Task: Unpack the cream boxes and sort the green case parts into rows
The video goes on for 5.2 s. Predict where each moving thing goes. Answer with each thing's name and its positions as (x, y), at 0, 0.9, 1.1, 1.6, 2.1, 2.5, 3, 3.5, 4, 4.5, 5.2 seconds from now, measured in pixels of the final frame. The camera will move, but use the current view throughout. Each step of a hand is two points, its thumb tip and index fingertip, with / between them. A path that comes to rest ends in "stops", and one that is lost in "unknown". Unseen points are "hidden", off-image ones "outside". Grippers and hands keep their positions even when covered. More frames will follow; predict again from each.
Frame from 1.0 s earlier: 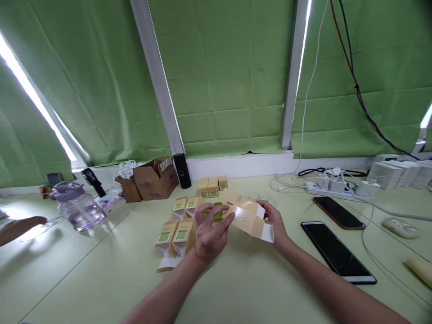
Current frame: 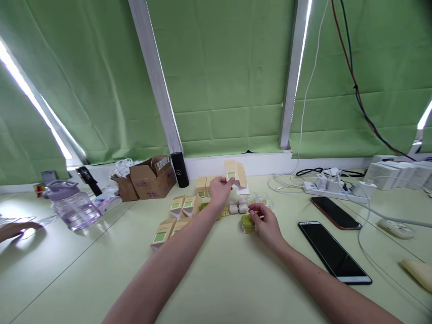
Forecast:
flattened tan cream box: (236, 175) (244, 182) (244, 181) (248, 181) stops
green case shell: (248, 222) (248, 222) (248, 222) (248, 222) (248, 222) (248, 222) (239, 224) (241, 214) (243, 214) (240, 214) (237, 218)
clear plastic case cover: (248, 229) (248, 229) (248, 229) (248, 229) (248, 229) (248, 229) (240, 232) (241, 221) (244, 220) (244, 211) (241, 215)
left hand: (234, 178)/(231, 184) (247, 186)/(244, 183) (249, 186)/(245, 183) (252, 187)/(248, 185) (251, 186)/(249, 180) (240, 200)/(248, 191) (235, 234)/(238, 217) (234, 222)/(233, 209) (232, 221)/(234, 212) (231, 217)/(232, 211) (229, 217)/(229, 219)
right hand: (250, 210)/(248, 210) (251, 208)/(249, 209) (251, 208)/(249, 209) (251, 208)/(249, 209) (252, 209)/(250, 209) (256, 210)/(252, 208) (246, 225)/(241, 214) (245, 219)/(242, 208) (250, 214)/(245, 203) (243, 220)/(249, 201) (239, 227)/(243, 204)

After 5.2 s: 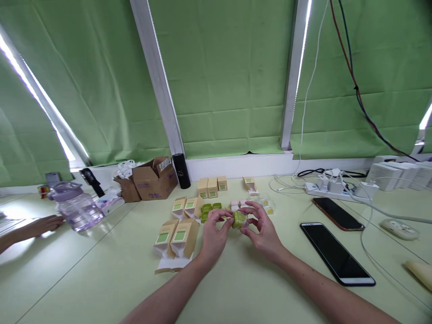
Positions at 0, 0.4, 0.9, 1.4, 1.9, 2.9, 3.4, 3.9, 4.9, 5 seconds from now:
green case shell: (239, 219) (237, 221) (236, 222) (233, 219) (224, 214) (228, 217) (229, 217) (229, 218) (234, 221) (235, 220)
clear plastic case cover: (243, 216) (242, 220) (242, 221) (243, 220) (246, 214) (270, 215) (269, 214) (270, 213) (273, 217) (273, 217)
pale pink inner cup: hidden hidden hidden (240, 219) (232, 212) (234, 218) (235, 218) (235, 219) (241, 221) (242, 219)
left hand: (231, 218)/(232, 220) (231, 217)/(231, 218) (230, 218)/(230, 221) (227, 214)/(227, 217) (220, 208)/(219, 213) (226, 211)/(223, 216) (227, 211)/(224, 216) (227, 211)/(224, 217) (228, 213)/(229, 221) (227, 212)/(228, 222)
right hand: (241, 227)/(246, 204) (240, 231)/(239, 210) (239, 234)/(238, 210) (243, 229)/(241, 208) (252, 220)/(246, 211) (284, 218)/(278, 219) (280, 220)/(273, 208) (278, 216)/(270, 198) (245, 226)/(238, 216) (245, 225)/(239, 214)

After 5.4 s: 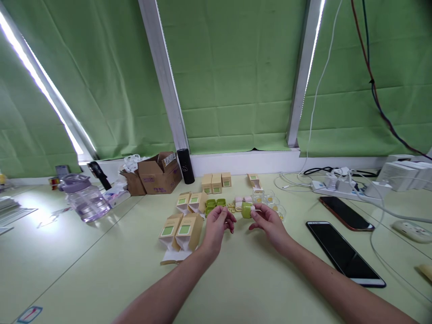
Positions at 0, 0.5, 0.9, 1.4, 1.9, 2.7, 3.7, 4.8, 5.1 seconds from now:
green case shell: (246, 212) (244, 211) (242, 212) (240, 218) (240, 218) hidden (240, 216) (231, 207) (231, 207)
pale pink inner cup: (253, 212) (250, 213) (249, 213) (246, 217) (246, 217) (244, 216) (248, 215) (257, 205) (259, 206)
left hand: (230, 206)/(228, 217) (235, 209)/(231, 208) (244, 217)/(240, 207) (244, 217)/(242, 209) (242, 218)/(243, 210) (241, 217)/(244, 211) (251, 222)/(246, 209) (234, 209)/(228, 200) (234, 209)/(228, 200)
right hand: (251, 211)/(249, 209) (249, 215)/(250, 210) (247, 218)/(246, 208) (248, 222)/(244, 210) (249, 221)/(241, 211) (248, 220)/(239, 212) (247, 219)/(242, 211) (260, 204)/(254, 199) (257, 208)/(256, 200)

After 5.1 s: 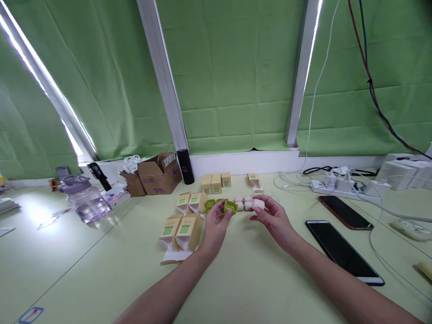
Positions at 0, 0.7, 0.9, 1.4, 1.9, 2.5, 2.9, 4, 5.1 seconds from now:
green case shell: (230, 207) (231, 207) (231, 207) (231, 208) (234, 209) (243, 213) (246, 215) stops
pale pink inner cup: (259, 205) (253, 210) (250, 212) (249, 213) (249, 213) hidden hidden hidden hidden
small yellow plastic clip: hidden hidden hidden hidden hidden (249, 215) (251, 218) (240, 217) (239, 218)
left hand: (233, 209)/(227, 200) (234, 209)/(227, 200) (234, 209)/(228, 201) (235, 209)/(228, 201) (239, 215)/(229, 204) (244, 218)/(239, 213) (246, 219)/(241, 213) (241, 220)/(243, 215) (242, 221)/(242, 217)
right hand: (256, 208)/(255, 199) (258, 213)/(250, 207) (257, 215)/(248, 213) (258, 215)/(251, 215) (258, 217)/(248, 213) (245, 223)/(244, 206) (247, 223)/(247, 209) (247, 225)/(245, 210) (247, 225)/(243, 209)

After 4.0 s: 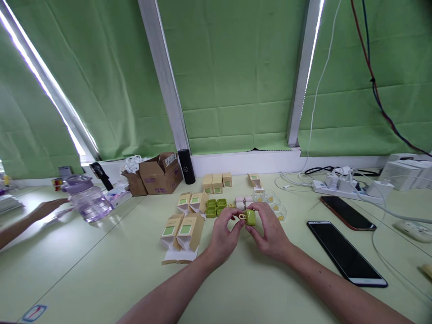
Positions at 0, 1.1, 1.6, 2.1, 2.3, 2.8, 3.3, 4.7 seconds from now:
left hand: (242, 220)/(244, 215) (244, 221)/(243, 217) (240, 219)/(240, 208) (247, 223)/(243, 206) (247, 223)/(243, 207) (248, 226)/(250, 213) (247, 226)/(249, 213) (241, 221)/(243, 207)
right hand: (249, 225)/(247, 210) (248, 225)/(244, 209) (251, 215)/(244, 203) (250, 222)/(244, 209) (252, 224)/(245, 211) (254, 220)/(245, 218) (255, 218)/(249, 221) (254, 219)/(248, 223)

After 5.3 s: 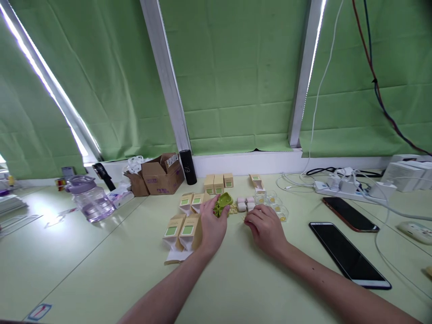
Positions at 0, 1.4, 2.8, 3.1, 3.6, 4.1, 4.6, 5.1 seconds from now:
green case shell: (225, 201) (227, 201) (226, 217) (226, 220) stops
left hand: (227, 205)/(221, 195) (224, 199)/(223, 205) (221, 220)/(221, 227) (219, 224)/(219, 229) (218, 225)/(218, 231) (219, 225)/(218, 230) (220, 226)/(219, 227) (211, 191)/(212, 194)
right hand: (250, 219)/(246, 224) (239, 244)/(237, 245) (240, 246)/(237, 245) (240, 246)/(237, 246) stops

